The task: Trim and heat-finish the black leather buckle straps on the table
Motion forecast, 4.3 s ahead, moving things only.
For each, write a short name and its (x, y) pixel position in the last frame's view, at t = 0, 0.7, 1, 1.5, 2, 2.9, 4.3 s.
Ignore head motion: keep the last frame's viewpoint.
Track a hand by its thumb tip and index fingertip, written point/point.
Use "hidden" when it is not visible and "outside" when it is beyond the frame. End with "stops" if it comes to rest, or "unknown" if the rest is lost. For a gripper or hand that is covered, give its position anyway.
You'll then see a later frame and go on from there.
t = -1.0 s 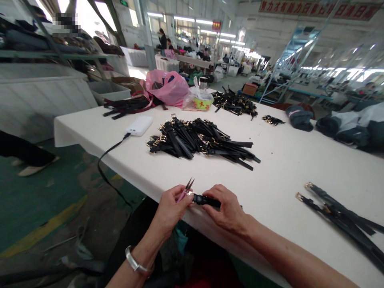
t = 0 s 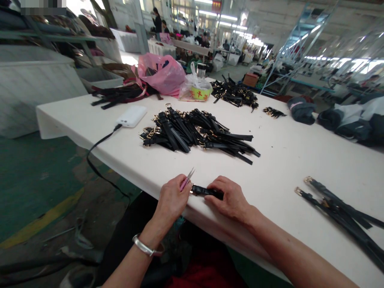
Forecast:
pink thread snips: (187, 179) (187, 182) (192, 195) (197, 197) (198, 198) (190, 195) (186, 188)
left hand: (190, 184)/(187, 192) (191, 183)/(192, 185) (190, 197)/(192, 191) (197, 202)/(198, 197) (195, 200)/(198, 197) (187, 201)/(191, 196) (190, 189)/(190, 191)
right hand: (208, 198)/(208, 193) (205, 191)/(206, 194) (206, 189)/(206, 193) (205, 189)/(207, 193) (205, 188)/(207, 192) (206, 187)/(207, 191) (212, 195)/(213, 196)

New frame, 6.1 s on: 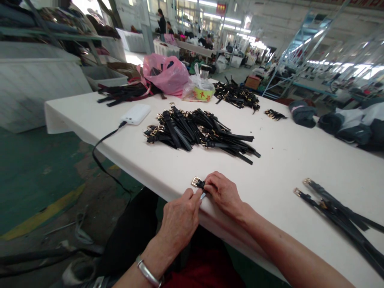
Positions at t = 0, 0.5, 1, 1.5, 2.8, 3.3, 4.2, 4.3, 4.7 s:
pink thread snips: (201, 197) (200, 198) (201, 198) (189, 189) (183, 191) (184, 192) (178, 193) (176, 193) (180, 189)
black leather strap with gold buckle: (212, 190) (211, 192) (212, 192) (210, 189) (218, 197) (217, 196) (312, 201) stops
black leather strap with gold buckle: hidden hidden hidden hidden hidden hidden hidden (229, 152) (218, 187)
left hand: (198, 201)/(202, 193) (197, 201)/(201, 195) (197, 202)/(202, 197) (184, 196)/(190, 185) (184, 194)/(188, 188) (185, 196)/(187, 188) (181, 195)/(183, 187) (179, 196)/(181, 188) (181, 192)/(184, 184)
right hand: (206, 187)/(206, 191) (206, 186)/(206, 190) (205, 184)/(206, 189) (204, 183)/(203, 188) (269, 268)/(267, 269) (221, 202)/(218, 196) unknown

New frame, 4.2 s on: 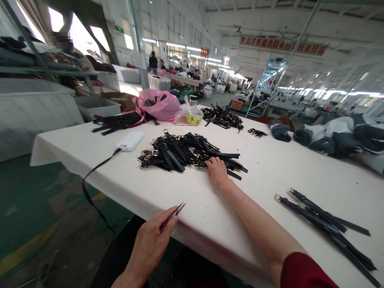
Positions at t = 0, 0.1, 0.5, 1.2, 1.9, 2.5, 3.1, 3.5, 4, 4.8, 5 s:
pink thread snips: (173, 215) (171, 216) (174, 211) (189, 210) (191, 204) (190, 206) (187, 206) (189, 209) (189, 211) (188, 209) (185, 207)
black leather strap with gold buckle: hidden (219, 169) (211, 205) (212, 210) (211, 212) (211, 205) (208, 208) (207, 211) stops
left hand: (176, 216)/(178, 209) (174, 217)/(176, 209) (176, 213)/(178, 205) (186, 215)/(191, 204) (189, 208)/(192, 198) (190, 208)/(194, 201) (186, 208)/(191, 203) (184, 215)/(189, 207) (186, 215)/(193, 206) (185, 213)/(192, 208) (184, 211)/(190, 205)

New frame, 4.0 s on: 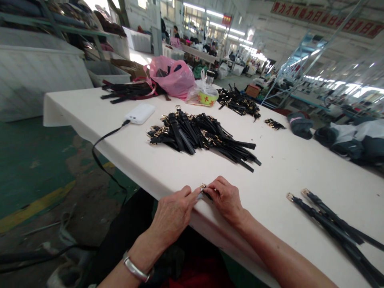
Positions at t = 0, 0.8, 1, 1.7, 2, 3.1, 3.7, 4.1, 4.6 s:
pink thread snips: (198, 196) (197, 194) (194, 192) (192, 192) (202, 189) (198, 185) (197, 184) (196, 185) (194, 182)
left hand: (195, 199)/(202, 192) (194, 197)/(201, 193) (193, 195)/(199, 190) (197, 194)/(196, 182) (202, 193)/(204, 194) (203, 192)/(199, 197) (200, 190)/(198, 196) (199, 189)/(197, 196) (199, 189)/(197, 192)
right hand: (207, 188)/(207, 193) (228, 244)/(231, 239) (227, 237)/(219, 224) (210, 199)/(214, 195) (209, 198)/(212, 195) (219, 203)/(218, 199) (210, 198)/(207, 200) (212, 193)/(213, 197) (213, 197)/(210, 192)

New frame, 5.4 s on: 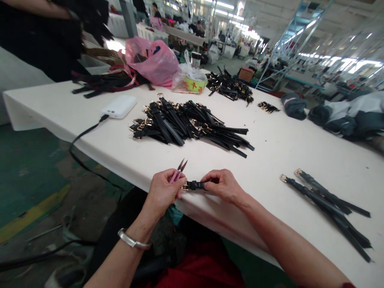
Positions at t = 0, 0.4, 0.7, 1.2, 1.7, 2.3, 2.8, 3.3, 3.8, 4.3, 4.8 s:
pink thread snips: (178, 171) (179, 172) (180, 172) (179, 171) (186, 189) (190, 192) (189, 190) (190, 190) (181, 182) (181, 185) (188, 185)
left hand: (188, 179)/(186, 181) (189, 179)/(187, 181) (190, 179)/(188, 180) (187, 179)/(187, 178) (187, 193)/(188, 186) (187, 194)/(188, 193) (188, 194)/(189, 193) (187, 194)/(189, 194) (187, 182)/(190, 181) (189, 191)/(190, 190) (196, 188)/(188, 193)
right hand: (206, 186)/(201, 186) (205, 185)/(203, 182) (207, 184)/(202, 183) (203, 189)/(200, 191) (202, 184)/(202, 189) (200, 185)/(200, 188) (199, 184)/(200, 188) (198, 185)/(199, 190) (208, 209)/(203, 199) (205, 191)/(202, 183) (197, 196)/(197, 190)

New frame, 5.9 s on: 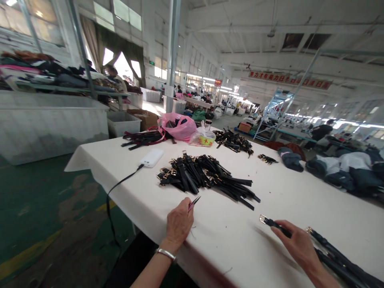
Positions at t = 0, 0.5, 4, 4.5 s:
black leather strap with gold buckle: (280, 228) (277, 231) (329, 248) (333, 248)
right hand: (273, 229)/(273, 227) (270, 229)/(272, 227) (313, 236)/(316, 228) unknown

